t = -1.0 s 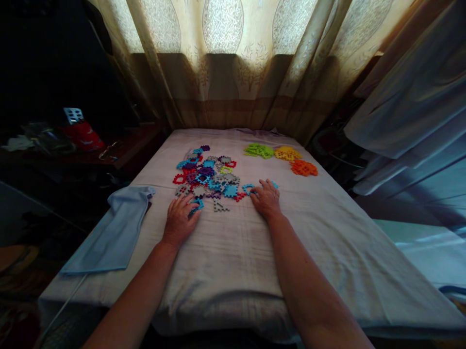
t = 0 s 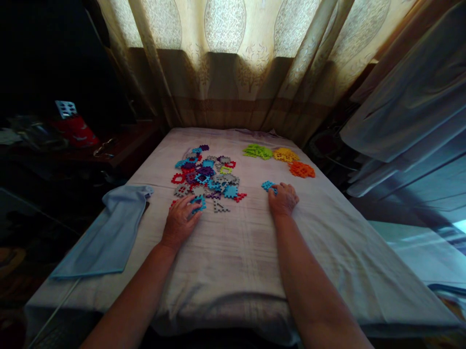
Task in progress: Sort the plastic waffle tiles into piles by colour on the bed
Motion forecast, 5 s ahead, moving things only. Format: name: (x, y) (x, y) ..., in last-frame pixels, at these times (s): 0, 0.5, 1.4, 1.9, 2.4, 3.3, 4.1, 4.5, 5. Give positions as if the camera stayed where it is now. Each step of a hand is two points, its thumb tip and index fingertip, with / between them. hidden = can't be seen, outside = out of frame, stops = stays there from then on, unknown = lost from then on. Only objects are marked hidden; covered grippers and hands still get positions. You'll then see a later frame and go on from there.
blue square frame tile: (199, 203) (211, 206) (268, 181) (272, 186) (272, 186) hidden hidden hidden hidden
solid blue square tile: (231, 192) (231, 192) (231, 192) (231, 192) (231, 192) (242, 188) (275, 184) hidden hidden
left hand: (199, 212)/(200, 207) (208, 216)/(212, 211) (207, 215)/(211, 201) (203, 213)/(207, 202) (203, 212)/(207, 202) (201, 209)/(204, 200) (180, 177)/(179, 174) stops
right hand: (271, 190)/(270, 188) (224, 200)/(221, 196) (271, 183)/(271, 184) (283, 188)/(284, 188) (245, 192)/(244, 187) (246, 193)/(246, 187) (247, 184)/(244, 179) (231, 181)/(231, 178) (227, 188)/(233, 180)

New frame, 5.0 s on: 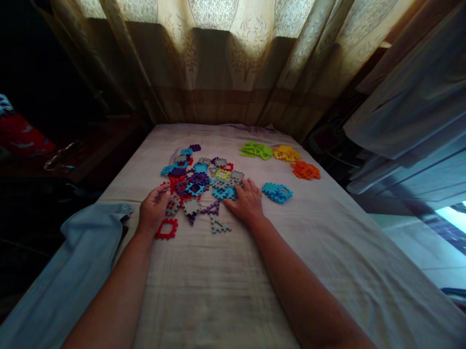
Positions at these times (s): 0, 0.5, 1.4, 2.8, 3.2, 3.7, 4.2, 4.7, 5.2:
blue waffle tile: (226, 194) (224, 188) (282, 183) (278, 187) hidden hidden hidden hidden hidden
blue perforated square tile: (218, 193) (218, 193) (218, 193) (214, 196) (215, 197) (228, 184) (270, 186) hidden hidden
right hand: (225, 198)/(231, 187) (229, 195)/(228, 194) (292, 182)/(289, 183) (224, 201)/(219, 201) (221, 203)/(218, 201) (238, 188)/(233, 187) (273, 184)/(271, 182) (253, 183)/(250, 182) (213, 195)/(213, 191)

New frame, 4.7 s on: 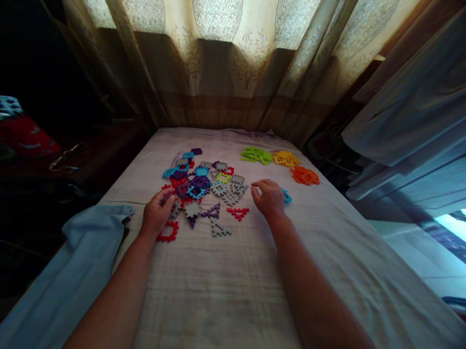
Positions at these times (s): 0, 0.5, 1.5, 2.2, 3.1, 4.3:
blue open waffle tile: hidden hidden (215, 192) (216, 192) (285, 193) hidden
left hand: (174, 197)/(173, 190) (173, 196)/(174, 190) (174, 196)/(174, 191) (174, 196)/(175, 191) (175, 197)/(174, 191) (155, 194)/(159, 192)
right hand: (253, 188)/(251, 187) (214, 198)/(214, 195) (221, 197)/(219, 196) (220, 196)/(217, 197) (293, 194)/(288, 190) (201, 165)/(195, 159)

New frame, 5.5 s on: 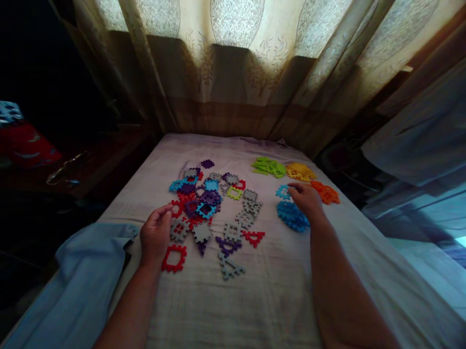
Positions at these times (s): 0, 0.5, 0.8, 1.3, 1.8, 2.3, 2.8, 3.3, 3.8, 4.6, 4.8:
solid blue square tile: (211, 184) (211, 184) (211, 184) (211, 183) (222, 174) (275, 200) stops
purple square tile: hidden hidden hidden hidden (211, 198) (211, 198) (211, 198) (207, 196) (241, 182) stops
right hand: (287, 189)/(285, 186) (281, 192)/(279, 190) (233, 190)/(230, 187) (218, 190)/(212, 181) (230, 178)/(226, 177) (284, 196)/(279, 195) (260, 194)/(257, 188) (214, 199)/(208, 195) (232, 190)/(228, 185) (221, 196)/(220, 188) (227, 194)/(224, 191)

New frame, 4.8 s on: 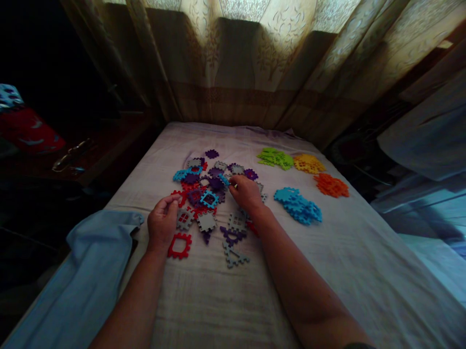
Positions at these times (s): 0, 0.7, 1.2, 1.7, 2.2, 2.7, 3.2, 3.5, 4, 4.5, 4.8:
blue waffle tile: (225, 180) (223, 184) (300, 184) (301, 196) hidden hidden hidden hidden hidden hidden hidden
blue square frame tile: (210, 199) (210, 199) (210, 199) (210, 199) (210, 199) (209, 199) (290, 187) (305, 196) hidden hidden hidden
right hand: (232, 185)/(228, 182) (226, 190)/(226, 181) (301, 188)/(306, 187) (304, 191)/(307, 191) (231, 201)/(229, 194) (206, 206)/(208, 196) (285, 190)/(287, 183) (301, 196)/(302, 189) (234, 189)/(230, 183) (176, 179)/(179, 171) (188, 181)/(190, 177)

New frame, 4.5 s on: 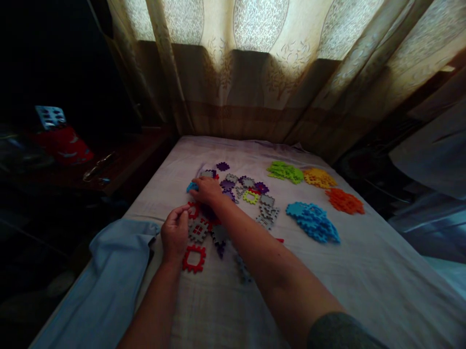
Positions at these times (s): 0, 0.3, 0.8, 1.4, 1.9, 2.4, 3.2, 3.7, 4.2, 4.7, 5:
bunch of blue waffle tiles: (193, 186) (202, 190) (226, 191) (335, 211) (323, 214) hidden hidden hidden hidden hidden hidden
blue square frame tile: hidden hidden hidden (228, 187) (228, 187) (228, 187) (225, 188) (301, 190) hidden hidden hidden
pile of blue waffle tiles: (314, 221) (314, 221) (314, 221) (314, 221) (314, 221) (314, 221) (314, 221) (314, 221) (312, 219) (314, 204) (310, 194)
right hand: (191, 190)/(193, 183) (202, 193)/(203, 189) (227, 193)/(221, 190) (335, 210)/(330, 205) (320, 207)/(318, 202) (239, 191)/(240, 191) (227, 188)/(230, 189) (303, 194)/(301, 194) (300, 227)/(306, 208) (296, 205)/(295, 198) (297, 193)/(297, 188)

